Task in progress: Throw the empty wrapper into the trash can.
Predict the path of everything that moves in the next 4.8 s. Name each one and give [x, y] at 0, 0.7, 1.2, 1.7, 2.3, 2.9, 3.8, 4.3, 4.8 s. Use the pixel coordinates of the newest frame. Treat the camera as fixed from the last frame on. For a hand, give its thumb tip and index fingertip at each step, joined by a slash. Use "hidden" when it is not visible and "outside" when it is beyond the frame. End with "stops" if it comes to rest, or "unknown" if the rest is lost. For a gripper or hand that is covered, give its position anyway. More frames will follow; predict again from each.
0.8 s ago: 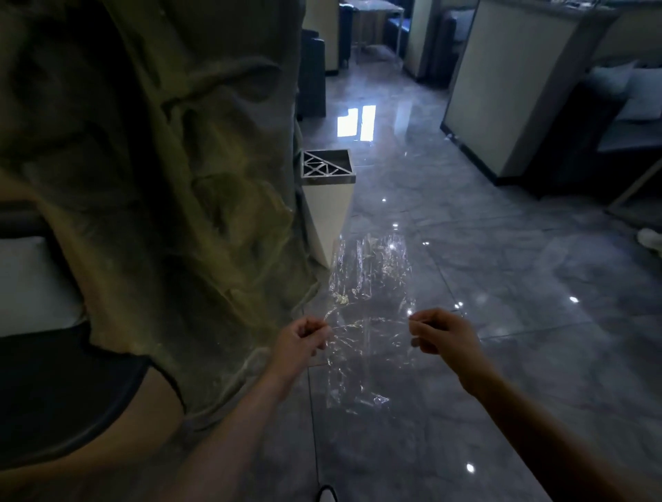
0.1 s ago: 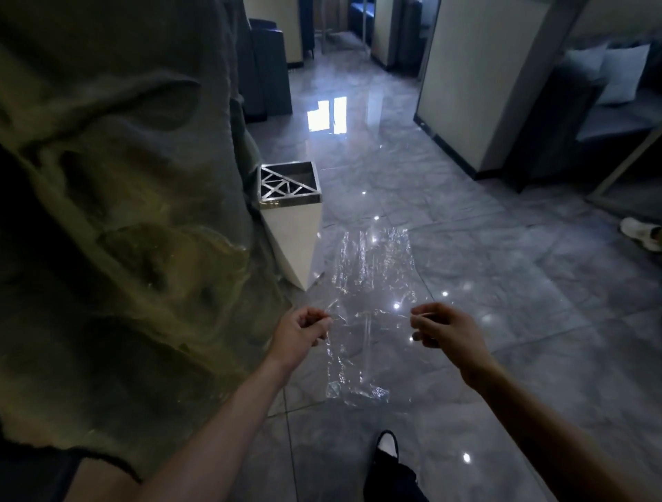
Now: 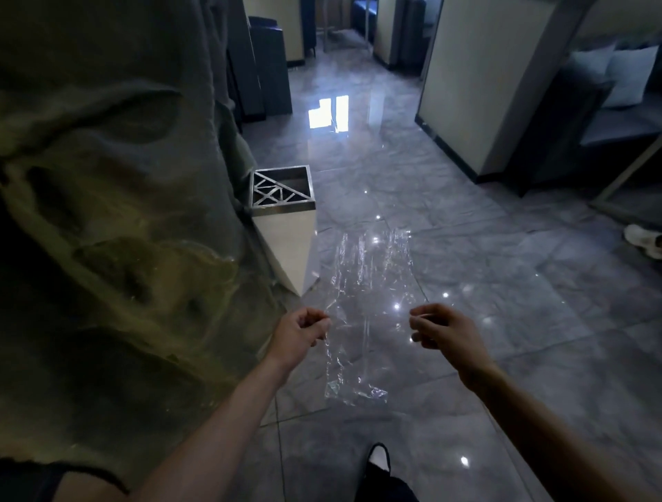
clear plastic wrapper: [368, 314] [381, 219] [363, 174] [372, 143] [370, 122] [327, 118] [315, 142] [313, 162] [310, 164]
left hand: [328, 325]/[327, 321] [350, 225]/[350, 222] [338, 178]/[338, 177] [349, 147]/[350, 148] [352, 133]/[353, 133] [317, 132]/[317, 133] [315, 150]/[315, 154] [312, 172]/[313, 172] [307, 178]/[307, 183]
right hand: [412, 320]/[411, 316] [412, 213]/[411, 212] [389, 170]/[388, 169] [394, 138]/[393, 137] [387, 111]/[384, 111] [337, 106]/[334, 106] [303, 131]/[300, 133] [303, 151]/[304, 154] [305, 149]/[302, 152]

